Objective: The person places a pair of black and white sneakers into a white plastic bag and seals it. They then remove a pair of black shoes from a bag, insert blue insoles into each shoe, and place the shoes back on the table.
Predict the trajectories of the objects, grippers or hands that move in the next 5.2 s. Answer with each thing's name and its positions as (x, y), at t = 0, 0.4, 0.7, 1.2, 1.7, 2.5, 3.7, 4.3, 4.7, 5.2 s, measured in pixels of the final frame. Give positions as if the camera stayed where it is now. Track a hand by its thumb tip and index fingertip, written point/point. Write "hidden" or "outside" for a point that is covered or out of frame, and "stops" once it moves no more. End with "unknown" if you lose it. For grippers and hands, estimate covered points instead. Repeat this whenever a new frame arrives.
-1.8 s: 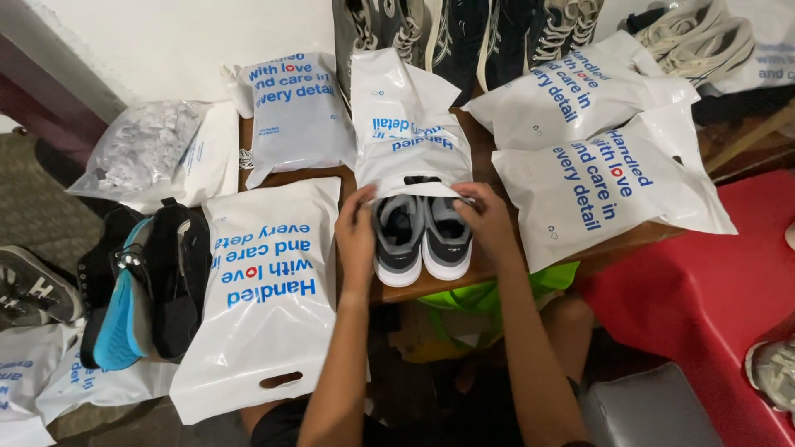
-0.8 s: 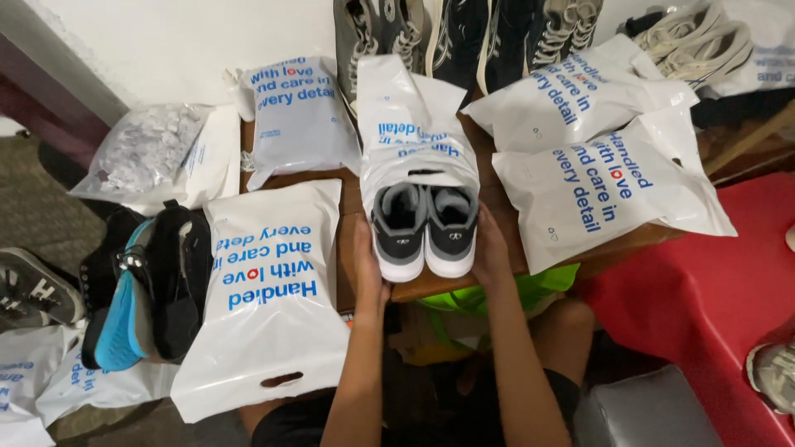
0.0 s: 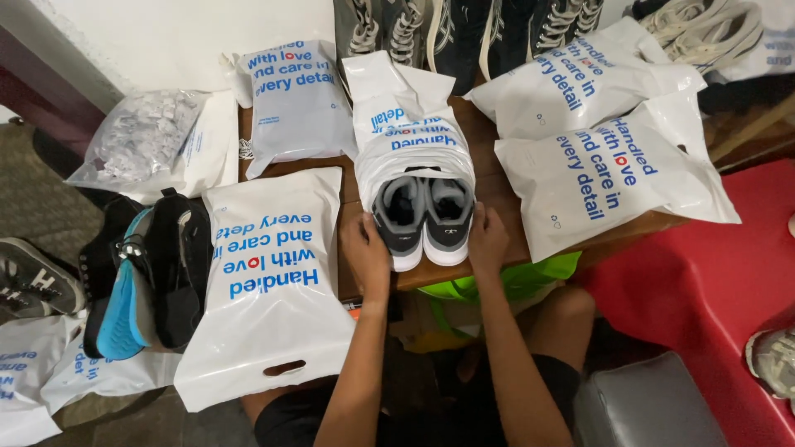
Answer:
black and white sneakers: (424, 219) (424, 223) (428, 230) (426, 234) (422, 224) (424, 232) (421, 174) (425, 125) (417, 120) (414, 131)
white printed plastic bag: (410, 134) (409, 137) (409, 138) (408, 143) (408, 138) (408, 146) (400, 118) (422, 184) (417, 190) (409, 195)
left hand: (364, 212)/(365, 214) (362, 213)/(379, 202) (376, 209)/(379, 204) (377, 218)/(384, 232) (365, 223)/(364, 210) (373, 241)/(363, 216) (358, 210)/(361, 215) (347, 170)/(345, 151) (337, 152)/(344, 153) (333, 163)/(338, 167)
right hand: (479, 205)/(474, 221) (475, 210)/(470, 200) (483, 201)/(479, 192) (479, 210)/(464, 206) (472, 204)/(465, 197) (472, 226)/(476, 212) (483, 198)/(484, 202) (505, 166)/(505, 146) (503, 154)/(491, 148) (493, 153)/(489, 155)

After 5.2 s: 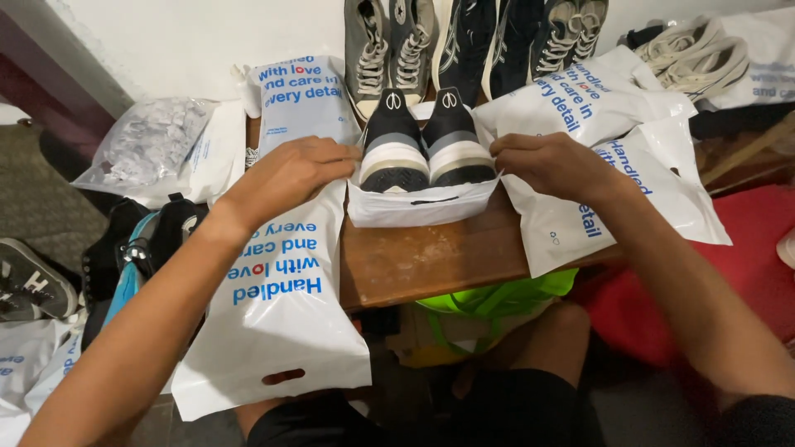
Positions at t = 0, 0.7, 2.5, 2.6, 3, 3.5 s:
black and white sneakers: (426, 144) (430, 119) hidden hidden hidden hidden
white printed plastic bag: (420, 205) (423, 201) hidden (440, 79) (440, 191) (436, 238)
left hand: (348, 171)/(352, 176) (328, 158)/(382, 122) unknown
right hand: (501, 168)/(497, 169) (534, 129)/(490, 115) unknown

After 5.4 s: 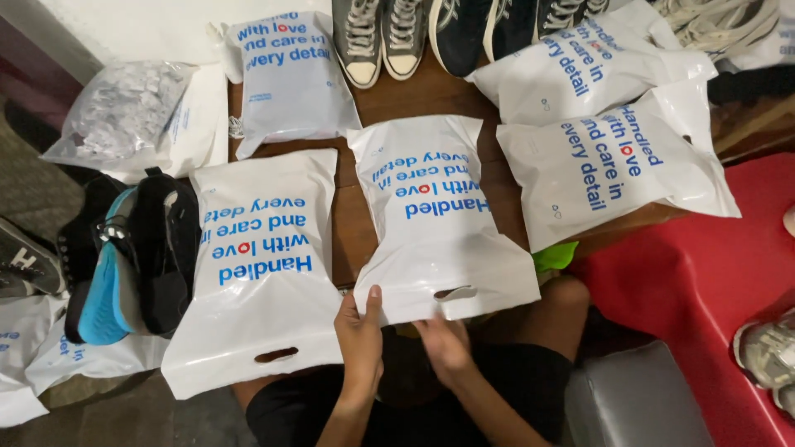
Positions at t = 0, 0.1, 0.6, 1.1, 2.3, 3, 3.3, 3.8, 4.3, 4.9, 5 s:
white printed plastic bag: (435, 214) (434, 216) (432, 211) (432, 213) (441, 231) (449, 162) (444, 156) (442, 158) (452, 165) (483, 159) (483, 158)
white printed plastic bag: (614, 161) (614, 161) (614, 161) (614, 161) (614, 161) (614, 161) (614, 161) (614, 161) (646, 155) (677, 152) (672, 154)
left hand: (375, 286)/(377, 279) (375, 286)/(375, 276) (373, 287)/(377, 295) (376, 288)/(381, 283) (456, 328)/(460, 326) (453, 272)/(462, 266) (361, 191)/(342, 178) (369, 156)/(335, 166) (364, 146)/(340, 161) (387, 141)/(369, 158) (387, 139)/(371, 160)
right hand: (435, 311)/(431, 284) (407, 294)/(403, 274) (390, 285)/(402, 262) (390, 285)/(402, 267) (538, 227)/(556, 226) (503, 88)/(518, 79) (537, 71)/(554, 56) (710, 151)/(761, 162) (712, 166)/(703, 190) (738, 175)/(717, 196) (737, 175)/(716, 194)

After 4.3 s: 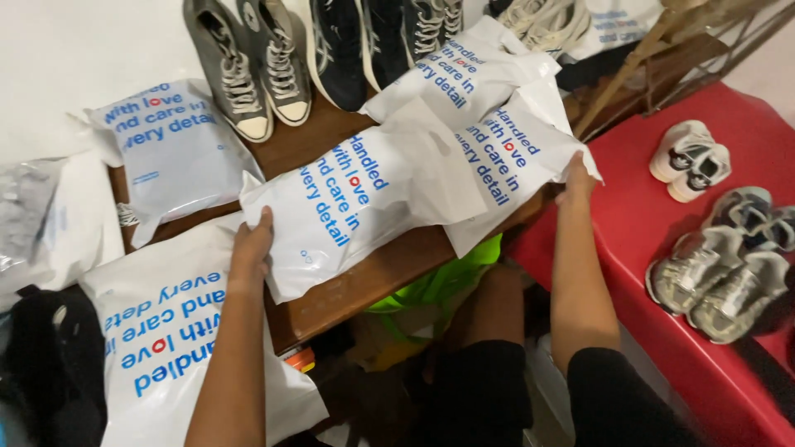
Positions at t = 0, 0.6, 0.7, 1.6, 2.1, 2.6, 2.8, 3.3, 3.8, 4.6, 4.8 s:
white printed plastic bag: (360, 201) (384, 191) (384, 190) (361, 198) (331, 156) (323, 147) stops
white printed plastic bag: (512, 159) (529, 155) (528, 156) (501, 167) stops
white printed plastic bag: (174, 341) (174, 341) (174, 341) (174, 341) (174, 341) (174, 341) (174, 341) (174, 341) (174, 341) (174, 341) (185, 363)
pair of black shoes: (52, 366) (52, 366) (52, 366) (52, 366) (52, 366) (52, 366) (52, 366) (52, 366) (68, 381) outside (168, 198)
pair of blue insoles: outside outside outside outside outside outside outside outside (38, 421) outside (71, 191)
left hand: (268, 205)/(250, 224) (287, 196)/(277, 215) (287, 195)/(280, 216) (294, 250)/(259, 241) (285, 314)/(244, 284) (286, 347)/(269, 314) (189, 366)/(192, 343) outside outside (86, 423)/(78, 424) (57, 374)/(119, 391)
right hand: (580, 143)/(581, 163) (596, 150)/(589, 168) (596, 149)/(588, 167) (401, 207)/(439, 214) (359, 170)/(395, 173) (343, 166)/(379, 163) (341, 182)/(375, 183) (150, 261)/(110, 244) (62, 320)/outside (51, 203)/(10, 187) (211, 159)/(201, 136)

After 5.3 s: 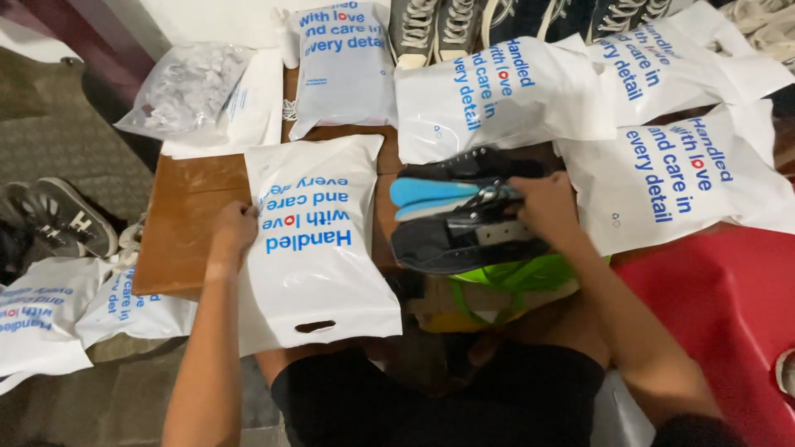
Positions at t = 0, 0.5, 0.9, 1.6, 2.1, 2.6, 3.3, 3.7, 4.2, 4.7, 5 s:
white printed plastic bag: (311, 238) (266, 249) (203, 254) (199, 256) stops
pair of black shoes: (470, 214) (471, 218) (473, 217) (462, 215) (448, 213) (440, 203) (435, 212) stops
pair of blue insoles: (445, 196) (445, 205) (446, 203) (436, 199) (422, 201) (411, 187) (406, 199) (413, 198) stops
black shoelaces: hidden hidden hidden hidden (468, 196) (459, 182) (453, 194) stops
left hand: (255, 209)/(254, 216) (193, 216)/(190, 224) (121, 223)/(122, 235) (114, 196)/(111, 198) (217, 209)/(195, 187) (377, 215)/(353, 180) (360, 217)/(351, 196) (349, 224)/(347, 202) (353, 230)/(342, 204) (362, 232)/(350, 207) (341, 229)/(343, 206)
right hand: (529, 207)/(510, 178) (511, 209)/(496, 184) (518, 212)/(501, 184) (504, 209)/(491, 184) (491, 206)/(476, 190) (475, 196)/(475, 178) (468, 211)/(469, 190) (538, 178)/(529, 170) (537, 192)/(526, 188) (530, 195)/(522, 190) (529, 196)/(522, 189)

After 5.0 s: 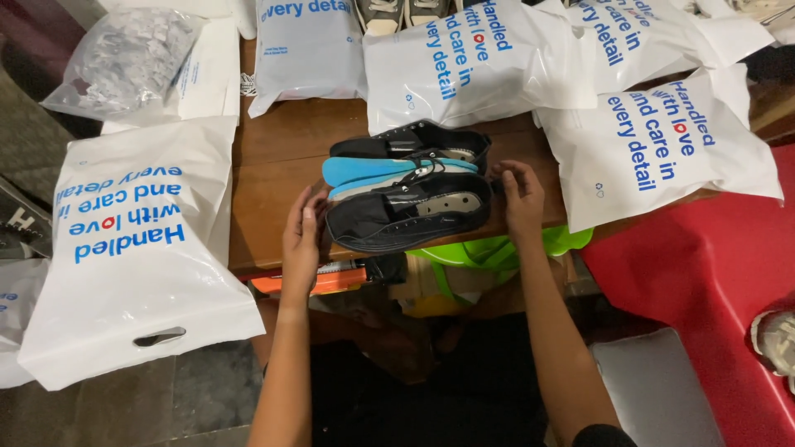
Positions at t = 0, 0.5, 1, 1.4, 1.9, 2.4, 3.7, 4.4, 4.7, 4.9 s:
pair of blue insoles: (385, 174) (385, 174) (371, 179) (371, 156) (293, 128) (293, 130) (311, 162) stops
black shoelaces: (427, 166) (427, 166) (423, 171) (457, 127) (550, 80) (590, 82) (513, 153) (514, 163) (511, 166) (511, 169)
left hand: (306, 212)/(308, 187) (348, 215)/(305, 172) (341, 190)/(339, 178) (300, 165)/(291, 151) (233, 179)/(216, 172) (222, 188)/(202, 179) (289, 193)/(245, 157) (404, 170)/(409, 167) (387, 166)/(396, 166) (382, 165)/(389, 161)
right hand: (507, 169)/(501, 163) (487, 155)/(490, 139) (426, 160)/(405, 166) (479, 121)/(468, 117) (617, 50)/(593, 48) (671, 22)/(648, 22) (538, 133)/(510, 110) (510, 143)/(504, 139) (518, 156)/(506, 150) (515, 169)/(503, 162)

